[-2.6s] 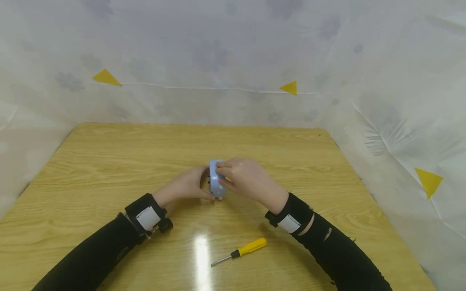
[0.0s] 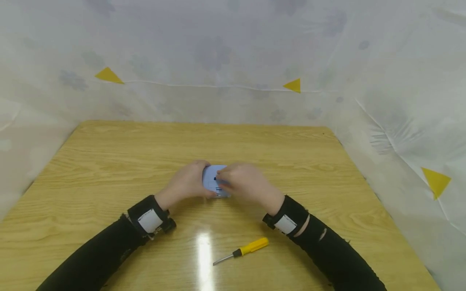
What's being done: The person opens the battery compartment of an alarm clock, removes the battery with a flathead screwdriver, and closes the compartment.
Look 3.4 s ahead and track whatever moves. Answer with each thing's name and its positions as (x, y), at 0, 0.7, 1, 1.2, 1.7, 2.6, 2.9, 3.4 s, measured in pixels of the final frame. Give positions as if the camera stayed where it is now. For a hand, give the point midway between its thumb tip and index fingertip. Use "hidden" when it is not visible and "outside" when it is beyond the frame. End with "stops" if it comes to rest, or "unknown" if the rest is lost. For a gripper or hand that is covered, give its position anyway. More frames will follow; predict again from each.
light blue battery cover: (216, 189) (214, 187) (214, 187) (214, 187) (215, 185) (216, 180) (222, 173) (239, 165)
right hand: (221, 183) (218, 187) (219, 188) (221, 188) (224, 187) (221, 183) (225, 175) (242, 165)

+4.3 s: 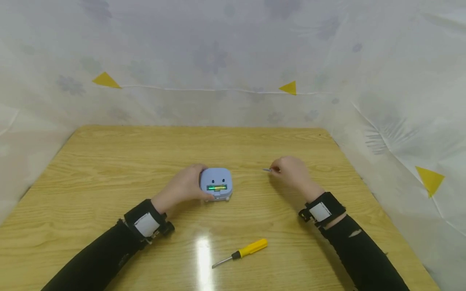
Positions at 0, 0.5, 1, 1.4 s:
light blue battery cover: (270, 170) (283, 172) (289, 176) (291, 176)
right hand: (273, 171) (286, 174) (294, 177) (296, 178)

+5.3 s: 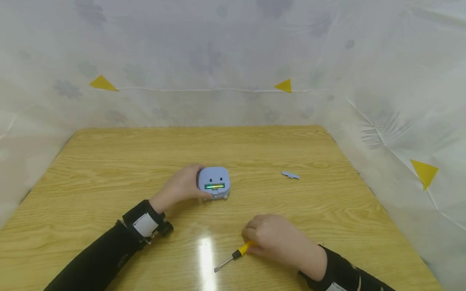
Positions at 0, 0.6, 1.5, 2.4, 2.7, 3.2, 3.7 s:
yellow-handled flathead screwdriver: (242, 251) (243, 252) (239, 245) (244, 204) (248, 201) (260, 184) (261, 171)
right hand: (249, 244) (250, 240) (252, 239) (259, 206) (258, 200) (259, 174) (265, 156)

